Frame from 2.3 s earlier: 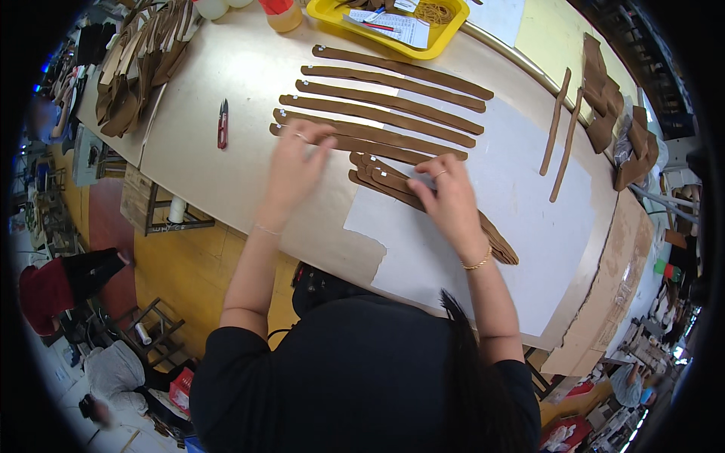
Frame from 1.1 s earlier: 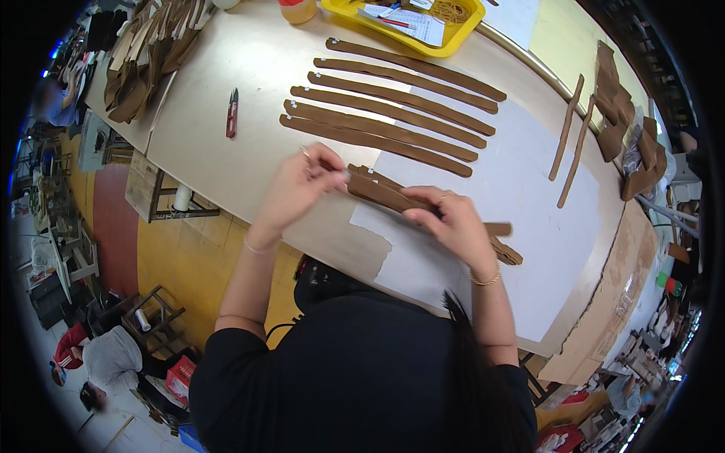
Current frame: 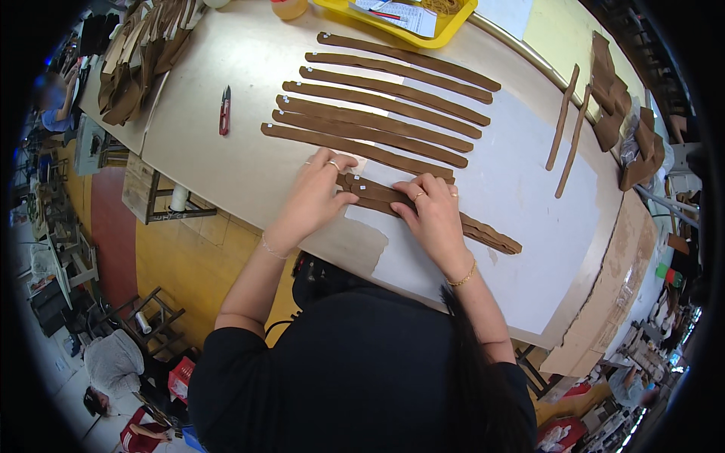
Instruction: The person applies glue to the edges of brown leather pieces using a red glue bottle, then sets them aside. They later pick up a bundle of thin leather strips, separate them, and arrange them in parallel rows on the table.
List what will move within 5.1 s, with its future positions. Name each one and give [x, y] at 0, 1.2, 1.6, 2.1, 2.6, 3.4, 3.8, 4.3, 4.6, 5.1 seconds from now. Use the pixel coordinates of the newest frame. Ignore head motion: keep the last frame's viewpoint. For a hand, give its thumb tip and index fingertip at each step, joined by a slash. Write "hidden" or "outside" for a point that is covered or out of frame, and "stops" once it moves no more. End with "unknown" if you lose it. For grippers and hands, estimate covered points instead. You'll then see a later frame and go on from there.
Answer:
thin brown leather strip: hidden [431, 218] [412, 220] [348, 164] [337, 156] [337, 161] [338, 158] [339, 166] [341, 169] [355, 162]
left hand: [354, 195]/[352, 171] [357, 199]/[357, 195] [354, 205]/[355, 199] [253, 147]/[252, 144] [247, 142]/[247, 137] [368, 227]/[374, 215] [274, 149]/[270, 138] [255, 142]/[241, 137] [255, 142]/[246, 141] [264, 140]/[260, 136]
right hand: [398, 205]/[402, 192] [378, 211]/[383, 206] [389, 227]/[388, 211] [431, 183]/[428, 176] [406, 198]/[413, 185] [433, 237]/[446, 224] [426, 182]/[433, 175] [417, 198]/[424, 198] [416, 200]/[424, 198] [445, 185]/[455, 184]

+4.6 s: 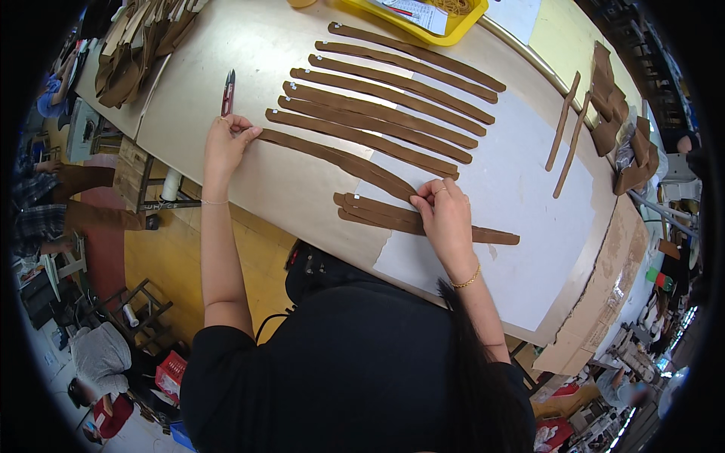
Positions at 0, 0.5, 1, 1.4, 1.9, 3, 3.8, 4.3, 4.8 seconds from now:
thin brown leather strip: [343, 160] [358, 153] stops
thin brown leather strip: hidden [422, 220] [426, 225] [428, 225] [388, 207] [388, 182] [361, 171] stops
left hand: [256, 128]/[246, 127] [267, 127]/[262, 123] [350, 205]/[339, 204] [358, 220]/[350, 213] [313, 185]/[312, 174] [312, 166]/[308, 169] [264, 153]/[256, 151] [357, 227]/[351, 217] [337, 198]/[334, 190]
right hand: [419, 193]/[427, 191] [448, 179]/[458, 179] [377, 226]/[382, 218] [372, 229]/[377, 205] [428, 243]/[427, 219] [471, 205]/[469, 199] [449, 199]/[459, 196] [419, 238]/[423, 223] [427, 234]/[434, 219]

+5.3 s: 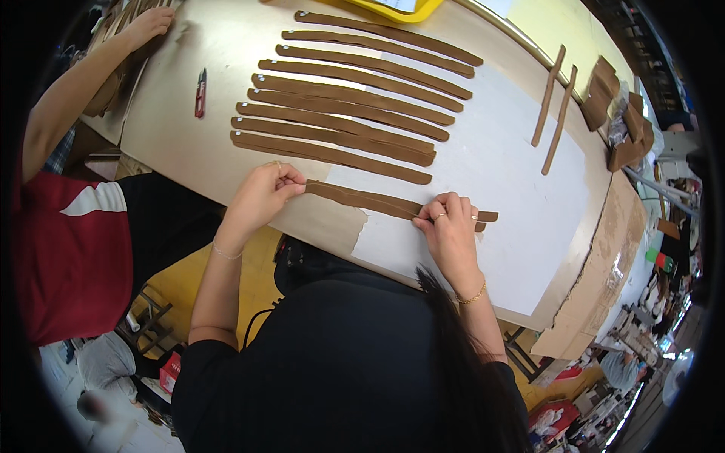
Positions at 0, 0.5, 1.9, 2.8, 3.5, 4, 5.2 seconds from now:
thin brown leather strip: [392, 203] [392, 215] [386, 202] [319, 172] [322, 172] [324, 175] [331, 171]
thin brown leather strip: [397, 211] [397, 223] [387, 210] [318, 177] [321, 175] [323, 177] [330, 175]
left hand: [301, 188]/[298, 184] [313, 194]/[316, 180] [298, 191]/[302, 188] [221, 155]/[227, 151] [224, 151]/[229, 146] [240, 163]/[234, 149] [208, 131]/[202, 115]
right hand: [420, 222]/[428, 216] [451, 231]/[461, 220] [463, 231]/[471, 223] [416, 201]/[417, 198] [421, 201]/[423, 200] [417, 196]/[423, 193] [450, 165]/[456, 166]

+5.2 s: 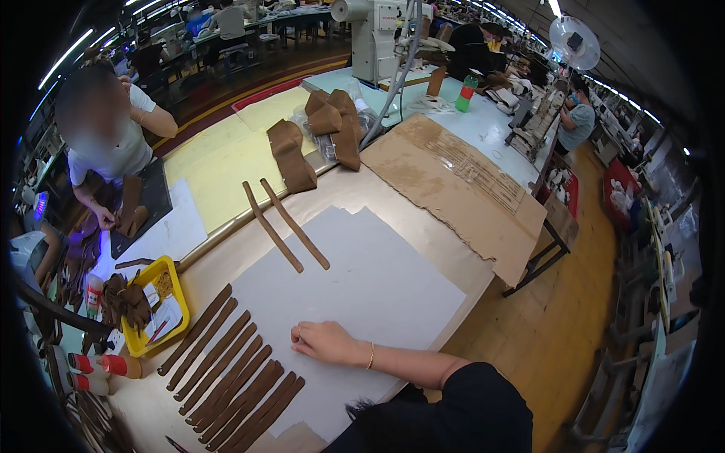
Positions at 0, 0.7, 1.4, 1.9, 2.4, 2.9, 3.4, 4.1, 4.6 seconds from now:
left hand: outside outside outside outside outside outside outside [138, 402]/[124, 405] [125, 342]/[113, 354]
right hand: [295, 347]/[299, 341] [294, 332]/[299, 330] [294, 331]/[299, 330] [299, 331]/[304, 330] [301, 330]/[305, 329] [300, 331]/[304, 329] [301, 329]/[304, 326] [310, 321]/[316, 320] [272, 330]/[279, 331]

